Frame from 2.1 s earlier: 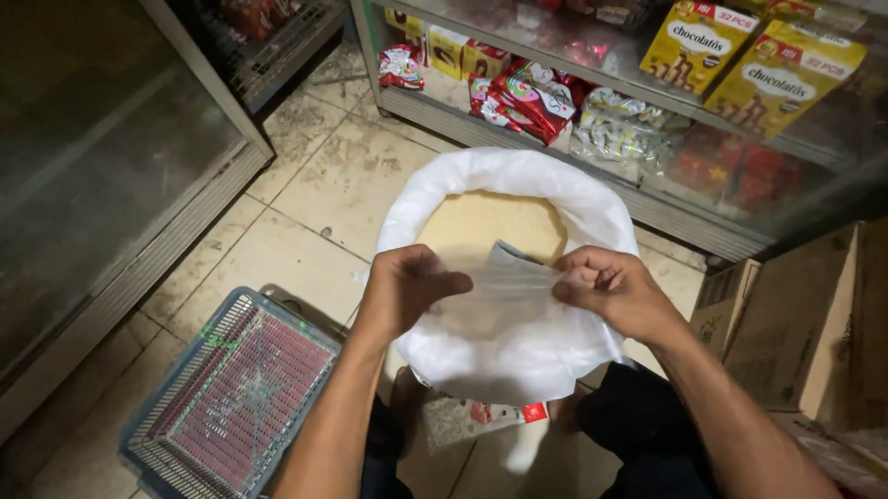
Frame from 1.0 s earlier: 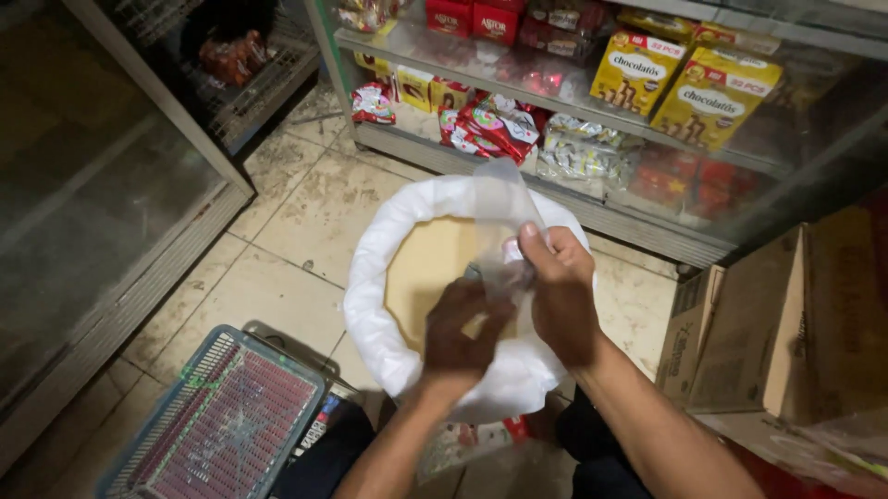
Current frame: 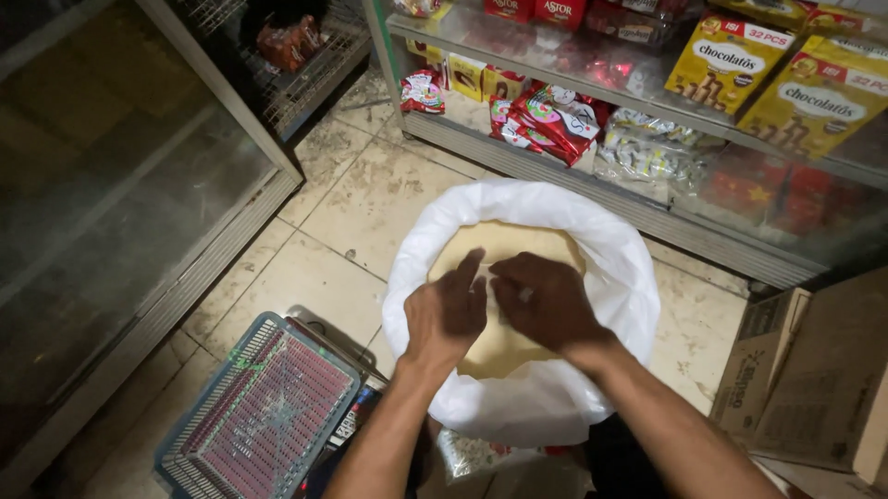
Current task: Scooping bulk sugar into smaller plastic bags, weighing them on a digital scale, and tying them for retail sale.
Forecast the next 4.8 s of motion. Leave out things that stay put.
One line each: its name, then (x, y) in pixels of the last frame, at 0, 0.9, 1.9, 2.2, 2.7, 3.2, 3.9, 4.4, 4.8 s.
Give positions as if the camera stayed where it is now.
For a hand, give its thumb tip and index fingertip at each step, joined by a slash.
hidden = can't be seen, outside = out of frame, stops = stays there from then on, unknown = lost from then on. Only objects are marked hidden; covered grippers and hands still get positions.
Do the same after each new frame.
small clear plastic bag: (486, 284) (481, 267) (483, 254) (478, 267) (480, 288) (499, 295) (495, 274) (471, 266) (478, 280)
left hand: (479, 280)/(479, 255) (467, 274)/(464, 266) (464, 257)/(466, 261) (467, 265)/(466, 248) (475, 286)/(479, 274) (475, 283)/(477, 302) (509, 292)/(493, 281) (461, 276)/(455, 260) (474, 288)/(465, 276)
right hand: (498, 282)/(491, 276) (502, 265)/(494, 252) (494, 253)/(493, 235) (495, 263)/(484, 251) (498, 266)/(489, 281) (521, 259)/(512, 284) (518, 255)/(517, 257) (500, 285)/(487, 280) (497, 291)/(502, 298)

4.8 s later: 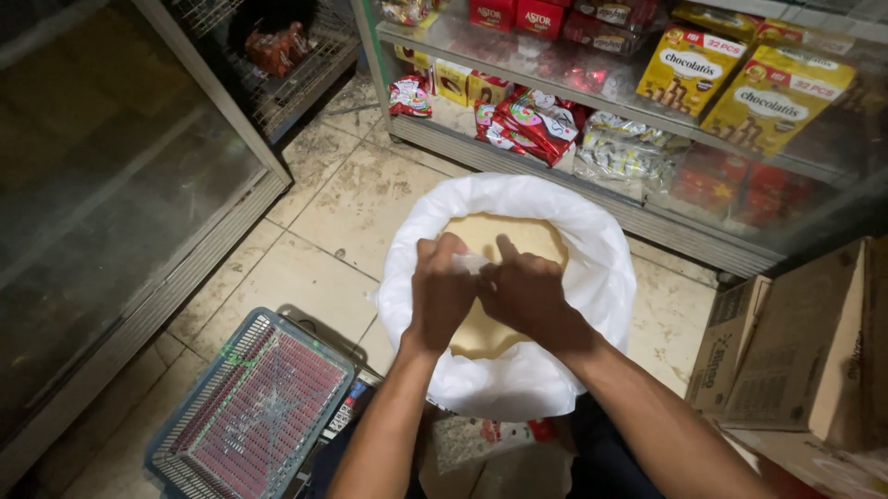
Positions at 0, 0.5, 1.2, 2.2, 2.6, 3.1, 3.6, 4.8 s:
small clear plastic bag: (472, 265) (483, 262) (469, 264) (424, 241) (452, 250) (446, 275) (471, 311) (477, 305)
metal scoop: (507, 295) (507, 295) (507, 295) (476, 288) (486, 287) (502, 286) (503, 260) (497, 243)
left hand: (468, 273)/(460, 260) (474, 273)/(464, 271) (439, 246)/(439, 266) (392, 230)/(406, 235) (429, 236)/(434, 240) (427, 252)/(424, 262) (460, 265)/(455, 271) (457, 256)/(456, 260)
right hand: (490, 275)/(494, 281) (494, 274)/(501, 270) (488, 231)/(482, 220) (476, 280)/(487, 278) (471, 318)/(482, 311) (529, 277)/(541, 279) (541, 246)/(554, 250) (528, 226)/(542, 210)

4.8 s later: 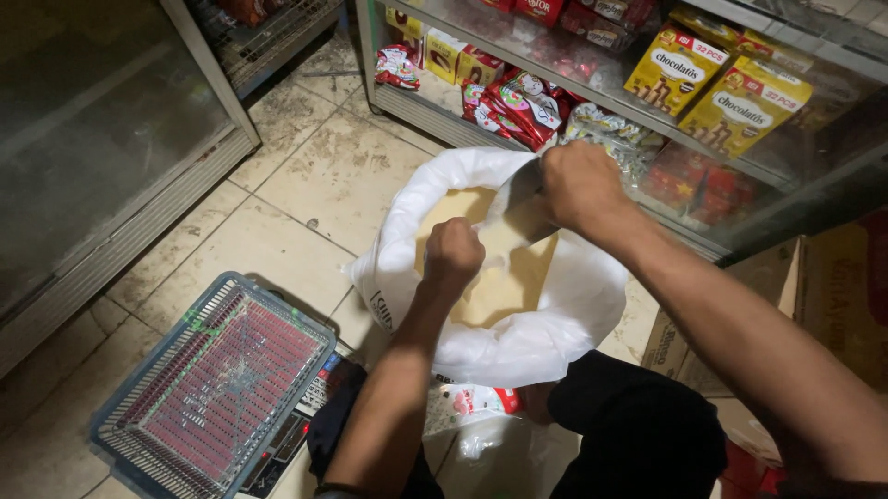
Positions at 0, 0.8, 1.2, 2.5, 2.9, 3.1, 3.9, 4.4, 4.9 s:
small clear plastic bag: (483, 274) (447, 239) (449, 236) (472, 274) (482, 271) (482, 268) (487, 250) (486, 250) (495, 243)
metal scoop: (519, 211) (510, 239) (494, 258) (518, 214) (520, 209) (519, 207) (508, 272) stops
left hand: (467, 225)/(464, 230) (441, 216)/(433, 226) (437, 215)/(434, 225) (463, 225)/(459, 230) (466, 223)/(462, 229) (465, 219)/(464, 224) (471, 236)/(468, 238) (473, 247)/(465, 243) (503, 224)/(492, 208)
right hand: (546, 198)/(558, 184) (530, 228)/(530, 221) (503, 250)/(507, 245) (550, 195)/(553, 187) (551, 192)/(557, 181) (540, 192)/(554, 176) (503, 235)/(509, 242) (499, 227)/(508, 233) (492, 227)/(499, 213)

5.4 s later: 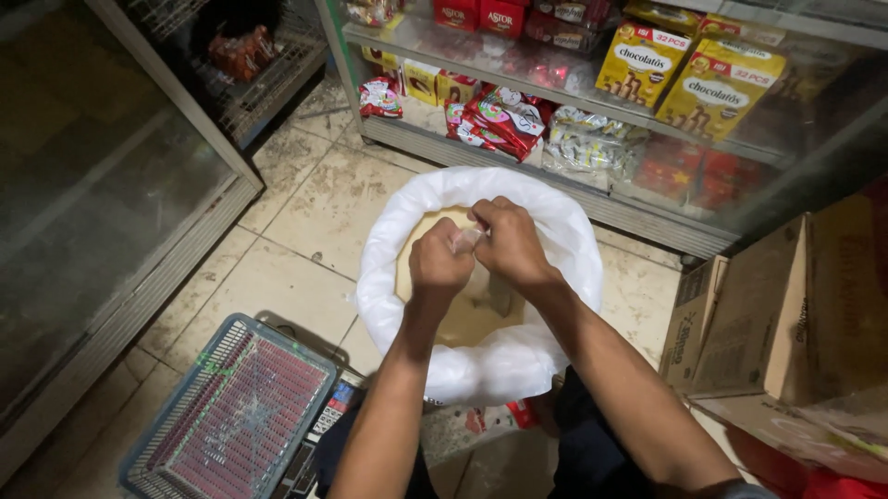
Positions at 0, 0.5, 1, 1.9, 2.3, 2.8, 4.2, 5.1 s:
small clear plastic bag: (469, 247) (481, 255) (471, 268) (461, 272) (233, 398) (250, 446) (253, 454) (260, 419)
left hand: (463, 241)/(458, 243) (452, 239)/(453, 243) (446, 253)/(444, 260) (437, 260)/(420, 241) (175, 381)/(189, 381) (222, 464)/(232, 460) (227, 465)/(226, 469) (338, 427)/(314, 361)
right hand: (484, 237)/(472, 224) (512, 239)/(494, 222) (485, 260)/(487, 265) (466, 256)/(465, 252) (246, 361)/(265, 346) (255, 422)/(258, 419) (274, 437)/(260, 439) (203, 455)/(235, 433)

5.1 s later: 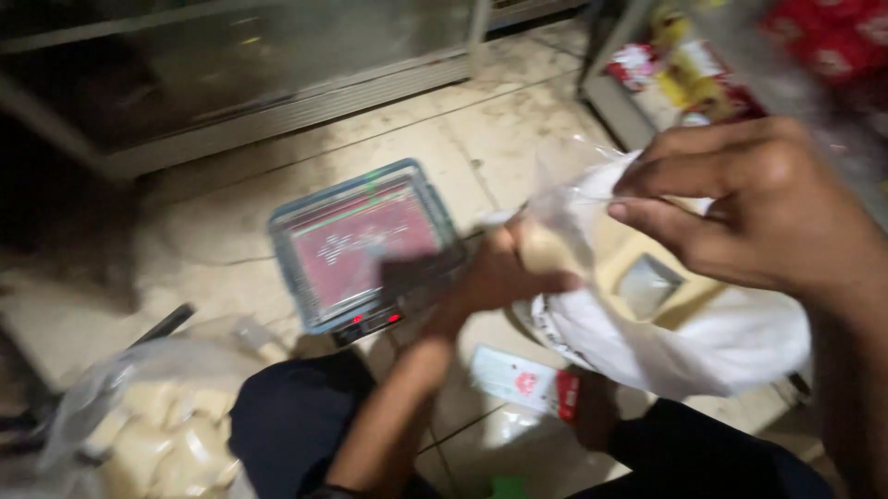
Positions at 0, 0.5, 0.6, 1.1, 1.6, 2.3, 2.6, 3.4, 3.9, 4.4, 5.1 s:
small clear plastic bag: (558, 229) (750, 390) (754, 397) (754, 394) (755, 394) (749, 383) (808, 308) (734, 261) (503, 233) (368, 270) (370, 273)
left hand: (575, 283)/(563, 223) (720, 354)/(768, 374) (725, 359)/(768, 373) (726, 356)/(773, 369) (724, 351)/(771, 362) (782, 408)/(770, 365) (794, 379)/(775, 310) (739, 250)/(723, 218) (424, 131)/(423, 165) (323, 200)/(323, 203) (357, 250)/(355, 256)
right hand: (606, 210)/(625, 214) (723, 292)/(731, 294) (720, 299)/(725, 301) (712, 307)/(723, 312) (701, 310)/(710, 315) (796, 303)/(801, 309) outside (791, 248)/(803, 246) (534, 207)/(548, 200) (391, 272)/(389, 264) (395, 286)/(387, 271)

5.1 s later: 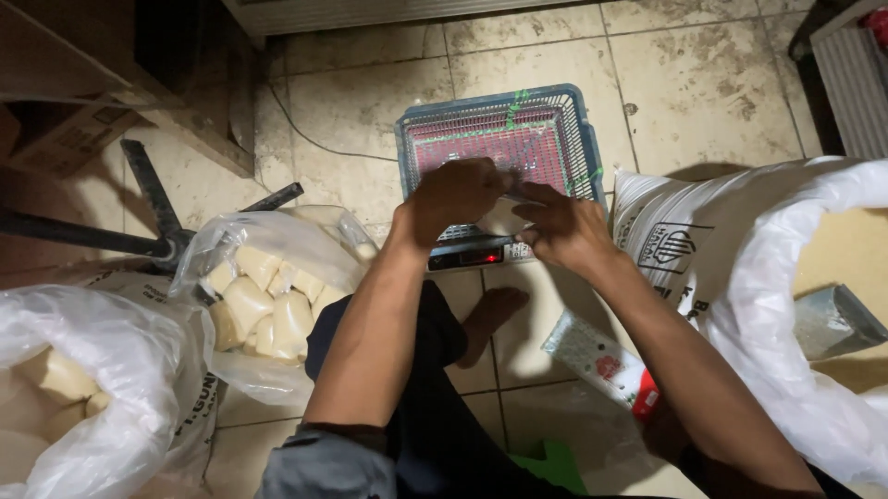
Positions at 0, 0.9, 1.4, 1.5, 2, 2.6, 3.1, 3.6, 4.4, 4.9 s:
small clear plastic bag: (502, 212) (504, 215) (517, 209) (521, 202) (757, 207) outside outside outside outside outside
metal scoop: (837, 322) (837, 322) (837, 322) (837, 322) (828, 320) (820, 319) (854, 309) outside outside outside
left hand: (505, 186)/(494, 189) (515, 180)/(505, 186) (510, 199)/(490, 194) (505, 191)/(490, 188) (801, 111)/(755, 150) outside outside (868, 234)/(862, 252) (881, 240)/(862, 253) outside
right hand: (521, 233)/(516, 213) (535, 243)/(536, 222) (540, 227)/(536, 215) (542, 219)/(539, 208) (797, 203)/(794, 209) (857, 307)/(858, 314) (880, 319)/outside outside outside outside

